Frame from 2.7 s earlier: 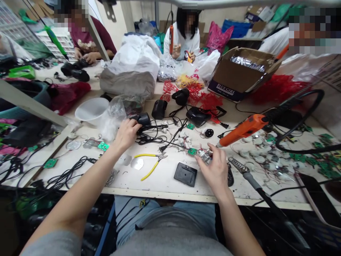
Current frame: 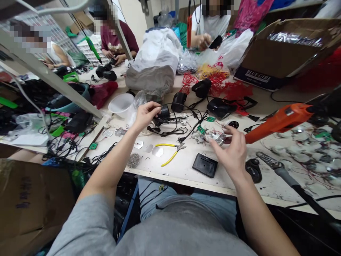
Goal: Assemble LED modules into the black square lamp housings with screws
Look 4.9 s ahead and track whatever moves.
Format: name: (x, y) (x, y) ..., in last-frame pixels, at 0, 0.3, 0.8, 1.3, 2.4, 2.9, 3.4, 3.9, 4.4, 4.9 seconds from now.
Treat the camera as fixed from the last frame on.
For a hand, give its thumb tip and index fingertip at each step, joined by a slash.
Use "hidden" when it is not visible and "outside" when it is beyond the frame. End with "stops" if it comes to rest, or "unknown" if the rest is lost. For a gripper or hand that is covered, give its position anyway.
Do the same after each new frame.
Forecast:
white LED module with wired green board: (217, 138) (220, 155) (206, 164) (207, 165) (209, 166) (209, 169) stops
black perforated round disc: hidden hidden (209, 165) (211, 165) (212, 165) (212, 168) (213, 169) (213, 170) stops
grey and black soldering iron: (298, 189) (298, 189) (298, 189) (298, 189) hidden (283, 245) (269, 233) (267, 232) (277, 246) (291, 253)
black power cord with plug: (156, 127) (141, 143) (145, 143) (150, 140) (165, 147) (164, 148) stops
left hand: (162, 108)/(162, 109) (161, 125)/(160, 125) (194, 168)/(202, 152) (213, 176)/(210, 155) (210, 173)/(205, 161) (209, 177)/(205, 164) (208, 177)/(206, 164) (207, 178)/(206, 164) (203, 179)/(207, 163) (203, 177)/(207, 162)
right hand: (211, 138)/(225, 125) (209, 157)/(222, 142) (204, 169)/(202, 151) (217, 172)/(206, 153) unknown

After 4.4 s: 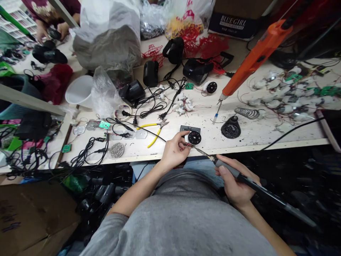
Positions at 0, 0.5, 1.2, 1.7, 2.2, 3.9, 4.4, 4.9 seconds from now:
grey and black soldering iron: (250, 183) (260, 185) (242, 182) (247, 187) (326, 157) (309, 160) (303, 163) (278, 167)
left hand: (188, 148)/(190, 133) (187, 146)/(189, 131) (188, 145)/(189, 132) (186, 147)/(189, 132) (182, 144)/(183, 127) (187, 110)/(196, 109) (186, 78)/(183, 79) (166, 115)/(161, 118)
right hand: (219, 165)/(217, 157) (225, 166)/(221, 157) (214, 161)/(211, 153) (216, 166)/(213, 158) (277, 136)/(285, 123) (272, 143)/(285, 131) (257, 144)/(267, 132) (244, 150)/(244, 139)

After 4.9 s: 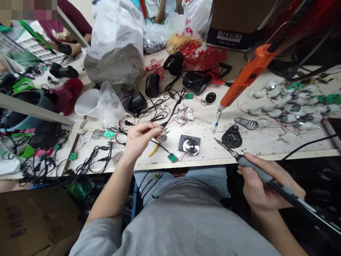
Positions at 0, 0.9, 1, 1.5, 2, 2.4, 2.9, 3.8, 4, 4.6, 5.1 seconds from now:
grey and black soldering iron: (274, 185) (232, 205) (236, 212) (239, 207) (236, 195) (233, 192) (231, 190) (244, 201) (247, 203) (243, 204) (242, 203)
left hand: (164, 128)/(160, 130) (185, 159)/(183, 162) (187, 159)/(186, 162) (186, 155)/(187, 161) (188, 155)/(188, 159) (188, 154)/(188, 159) (188, 154)/(188, 159) (186, 155)/(188, 156) (183, 158)/(185, 154) (175, 159)/(180, 156) (187, 157)/(186, 160)
right hand: (243, 164)/(242, 153) (217, 181)/(215, 172) (219, 187)/(217, 177) (216, 182)/(211, 172) (213, 177)/(210, 167) (211, 175)/(207, 165) (209, 174)/(205, 164) unknown

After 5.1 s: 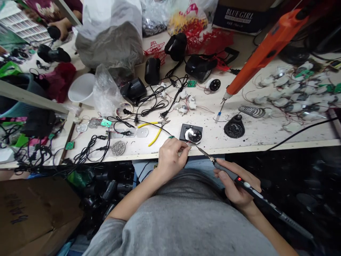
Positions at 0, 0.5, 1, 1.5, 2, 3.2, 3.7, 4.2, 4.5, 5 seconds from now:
grey and black soldering iron: (249, 187) (237, 177) (233, 174) (233, 174) (303, 165) (295, 154) stops
orange electric screwdriver: (264, 53) (264, 53) (264, 53) (264, 53) (264, 53) (262, 54) (249, 68) (251, 89) (241, 92) (220, 96)
left hand: (188, 145)/(187, 149) (189, 143)/(189, 146) (189, 142)/(189, 146) (189, 143)/(189, 146) (189, 143)/(189, 146) (194, 137)/(189, 122) (196, 142)/(191, 126) (196, 139)/(192, 126) (196, 140)/(193, 127) (196, 140)/(193, 134)
right hand: (220, 169)/(218, 159) (213, 164)/(211, 154) (212, 163)/(210, 153) (211, 162)/(209, 152) (287, 157)/(296, 146) (234, 75)/(266, 56) (329, 66)/(232, 71) (286, 112)/(225, 88) (295, 118)/(233, 87) (276, 120)/(207, 99)

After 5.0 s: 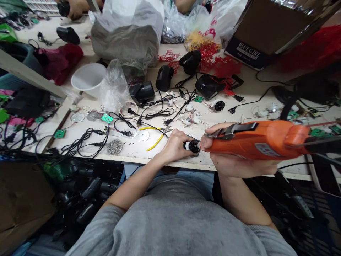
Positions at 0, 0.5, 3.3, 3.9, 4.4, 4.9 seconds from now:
white LED module with wired green board: (190, 146) (190, 147) (199, 148) hidden hidden (188, 139)
black perforated round disc: (194, 146) (195, 146) (159, 141) stops
orange electric screwdriver: (256, 140) (268, 141) (305, 157) outside (331, 160) (312, 158)
left hand: (195, 153)/(194, 147) (198, 159)/(197, 140) (204, 152)/(202, 143) (212, 149)/(207, 150) (208, 152)/(206, 140) (194, 146)/(186, 136)
right hand: (287, 164)/(226, 127) (301, 153)/(239, 130) outside/(281, 136) outside/(296, 138) unknown

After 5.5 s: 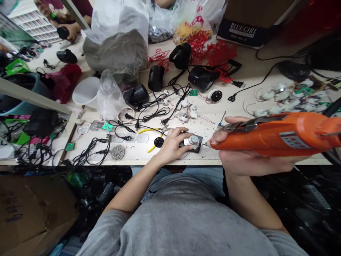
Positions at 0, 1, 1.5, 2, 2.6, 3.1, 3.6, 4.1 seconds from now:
orange electric screwdriver: (277, 136) (250, 131) (246, 132) (250, 133) (220, 123) (244, 123) (251, 88) (257, 62)
small silver cylindrical part: (195, 139) (194, 141) (194, 141) (194, 140) (180, 138) (192, 137) (202, 136) (212, 135)
left hand: (193, 148)/(194, 135) (193, 148)/(194, 137) (193, 148)/(194, 138) (192, 141)/(189, 142) (187, 145)/(186, 147) (186, 140)/(187, 141) (188, 150)/(189, 150) (187, 149)/(188, 149)
right hand: (311, 157)/(249, 120) (265, 149)/(220, 123) (262, 153)/(214, 125) (268, 142)/(214, 119) (231, 138)/(195, 120) (258, 141)/(196, 119) unknown

